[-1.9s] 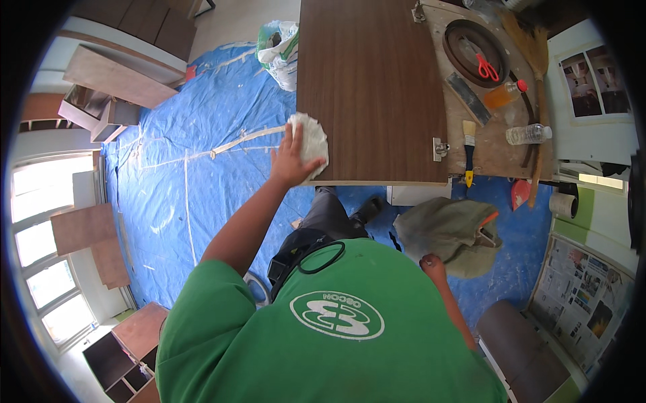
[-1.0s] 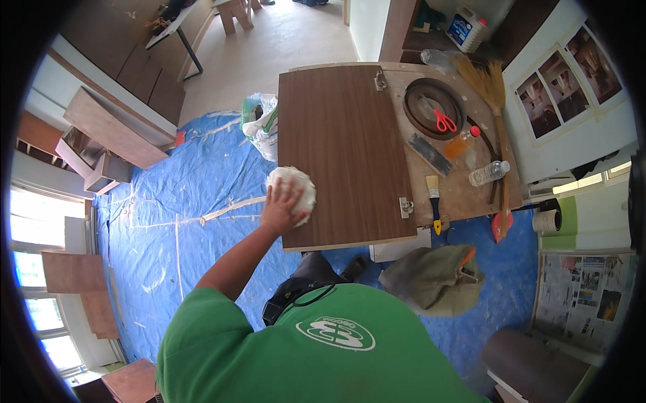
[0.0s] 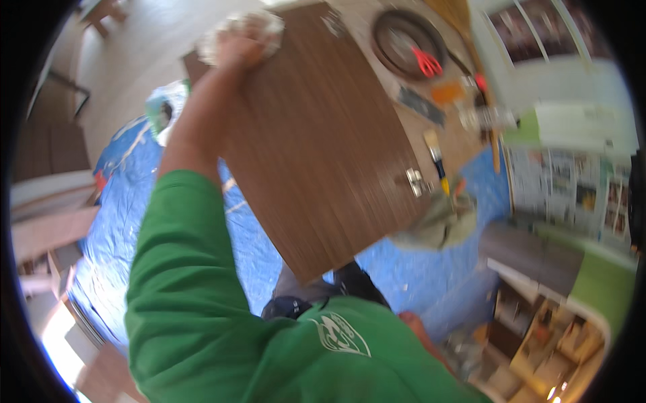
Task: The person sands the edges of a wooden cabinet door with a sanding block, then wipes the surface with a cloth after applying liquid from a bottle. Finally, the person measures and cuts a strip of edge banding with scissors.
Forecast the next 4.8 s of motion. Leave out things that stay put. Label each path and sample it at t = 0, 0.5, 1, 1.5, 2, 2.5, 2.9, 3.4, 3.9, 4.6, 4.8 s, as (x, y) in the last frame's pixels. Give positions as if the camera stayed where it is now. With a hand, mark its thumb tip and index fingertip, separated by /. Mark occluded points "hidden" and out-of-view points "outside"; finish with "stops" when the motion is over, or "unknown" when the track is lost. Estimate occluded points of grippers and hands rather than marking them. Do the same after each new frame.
round white cloth: (242, 37) (220, 78) (318, 198) (297, 234) (248, 169) (186, 69) (172, 117) (193, 134) (185, 133) (209, 116) (270, 155)
left hand: (267, 39)/(255, 20) (248, 72)/(234, 54) (345, 208)/(345, 182) (322, 244)/(310, 220) (274, 172)/(257, 146) (205, 75)/(202, 61) (169, 100)/(175, 101) (195, 106)/(204, 104) (191, 103)/(198, 105) (209, 108)/(215, 87) (266, 159)/(281, 134)
right hand: (400, 315)/(400, 319) (381, 314)/(379, 317) (397, 305)/(396, 307) (405, 296)/(404, 300) (394, 303)/(397, 305) (363, 271)/(357, 270) (343, 259)/(337, 260) (339, 259)/(332, 261) (329, 255)/(323, 257) (329, 304)/(324, 310) (328, 304)/(324, 306)

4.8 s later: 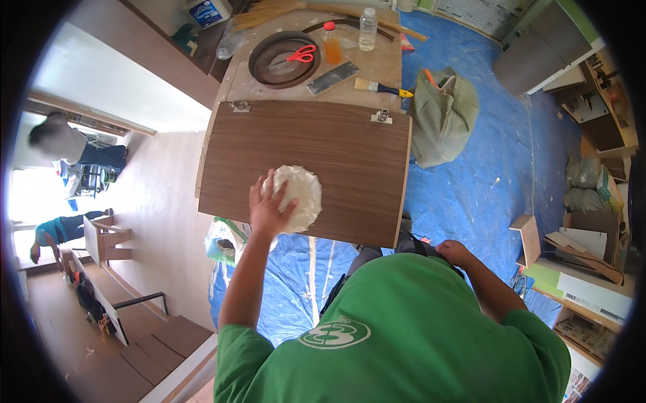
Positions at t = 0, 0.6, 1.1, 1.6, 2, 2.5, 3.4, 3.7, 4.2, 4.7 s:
round white cloth: (294, 198) (322, 139) (333, 130) (227, 194) (264, 189) (255, 187) (320, 215) (248, 205) (213, 203) (288, 220)
left hand: (294, 202)/(287, 183) (346, 142)/(329, 116) (350, 131)/(335, 109) (240, 184)/(216, 176) (281, 185)/(253, 168) (274, 191)/(252, 160) (340, 215)/(318, 190) (260, 196)/(233, 188) (213, 190)/(193, 195) (290, 208)/(261, 209)
right hand: (436, 248)/(437, 252) (446, 249)/(447, 251) (435, 232)/(437, 218) (383, 208)/(373, 177) (386, 212)/(375, 180) unknown

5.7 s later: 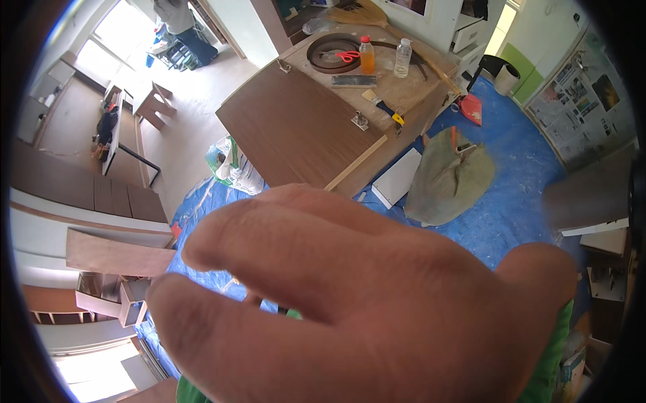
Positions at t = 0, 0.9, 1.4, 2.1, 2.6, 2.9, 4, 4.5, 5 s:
round white cloth: hidden (256, 172) (274, 129) stops
clear plastic bottle with white cap: (403, 58) (403, 58) (403, 58) (403, 58) (403, 58) (403, 58) (415, 62) (417, 62) hidden
left hand: (281, 257)/(279, 255) (256, 170)/(243, 156) (233, 107)/(280, 99) (295, 283)/(286, 271) (285, 255)/(279, 242) (276, 252)/(270, 241) (307, 305)/(298, 297) (279, 240)/(279, 255) (408, 38)/(390, 9)
right hand: (327, 370)/(268, 337) (430, 266)/(428, 267) (430, 267)/(428, 269) (427, 253)/(425, 259) (403, 272)/(399, 285) (415, 234)/(407, 254) (414, 74)/(428, 67) (410, 70)/(423, 62) (423, 72)/(429, 64)

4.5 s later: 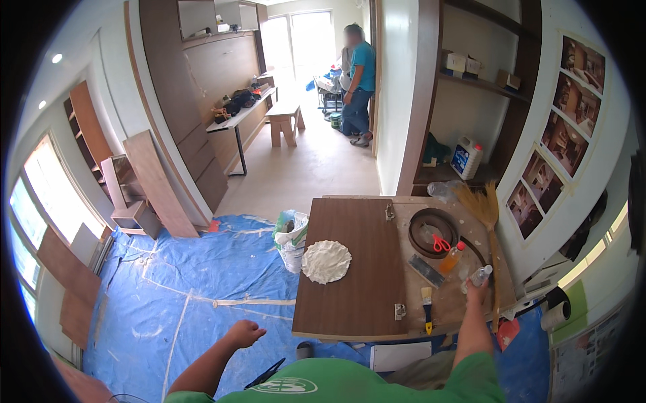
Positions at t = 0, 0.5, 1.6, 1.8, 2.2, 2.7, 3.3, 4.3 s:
clear plastic bottle with white cap: (477, 278) hidden (477, 297) (481, 291) (479, 286) (471, 282) stops
left hand: (262, 331)/(252, 338) (430, 339)/(446, 303) (233, 275)/(225, 291) (228, 345)/(222, 347) (243, 381)/(237, 383) (245, 356)/(237, 366) (253, 326)/(247, 334) outside
right hand: (468, 279)/(485, 277) (473, 294)/(485, 286) (468, 293)/(478, 290) (470, 288)/(481, 286) (468, 286)/(481, 283) (433, 352)/(441, 346) (433, 345)/(428, 354) (451, 249)/(453, 253)

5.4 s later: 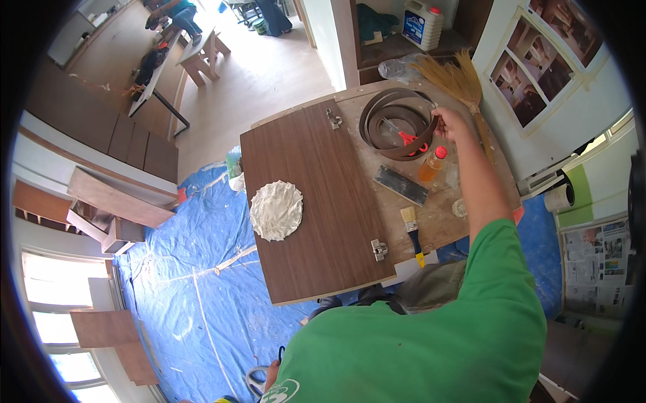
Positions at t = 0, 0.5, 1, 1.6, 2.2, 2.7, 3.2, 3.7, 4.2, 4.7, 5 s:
coiled brown edge banding strip: (399, 123) (405, 118) (401, 117) (397, 127) (394, 130) (397, 126) (399, 112) (404, 114) (377, 141) (378, 159) (371, 162)
left hand: (285, 360)/(283, 360) (288, 348)/(285, 347) (271, 337)/(270, 335) (279, 351)/(277, 348) (281, 357)/(277, 356) (282, 358)/(278, 356) (282, 350)/(280, 348) (251, 324)/(257, 326) (275, 234)/(298, 238) (361, 300)/(355, 268) (340, 295)/(339, 283)
right hand: (431, 110)/(434, 117) (442, 96)/(443, 99) (430, 86)/(430, 90) (436, 118)/(432, 112) (427, 136)/(428, 133) (443, 130)/(440, 122) (445, 89)/(445, 72) (448, 23)/(429, 7) (412, 89)/(365, 52) (344, 246)/(334, 204) (313, 248)/(304, 213)

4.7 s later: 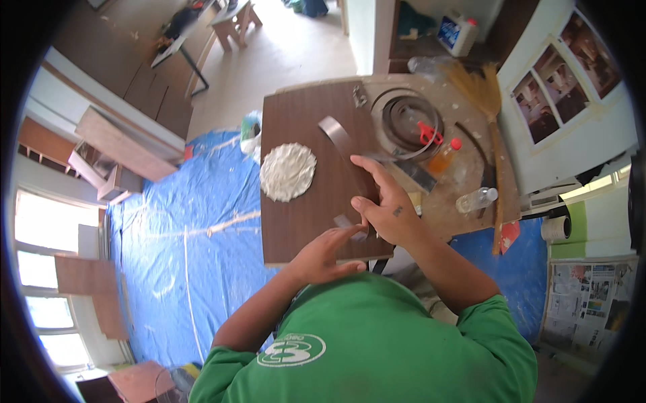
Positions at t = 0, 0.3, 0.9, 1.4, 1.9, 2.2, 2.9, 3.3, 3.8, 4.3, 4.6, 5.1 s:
coiled brown edge banding strip: (399, 136) (386, 140) (401, 149) (411, 148) (412, 151) (418, 143) (424, 150) (424, 159) stops
left hand: (362, 263)/(361, 232) (339, 260)/(339, 250) (284, 265)/(280, 259) (273, 266)/(271, 264) (272, 267)/(268, 257) (269, 264)/(266, 262) (264, 262)/(264, 263) (262, 261)/(263, 263) stops
right hand: (357, 204)/(355, 161) (326, 200)/(325, 164) (395, 233)/(392, 225) (395, 252)/(402, 249) (387, 248)/(393, 238) (386, 252)/(391, 241) (398, 252)/(401, 245) stops

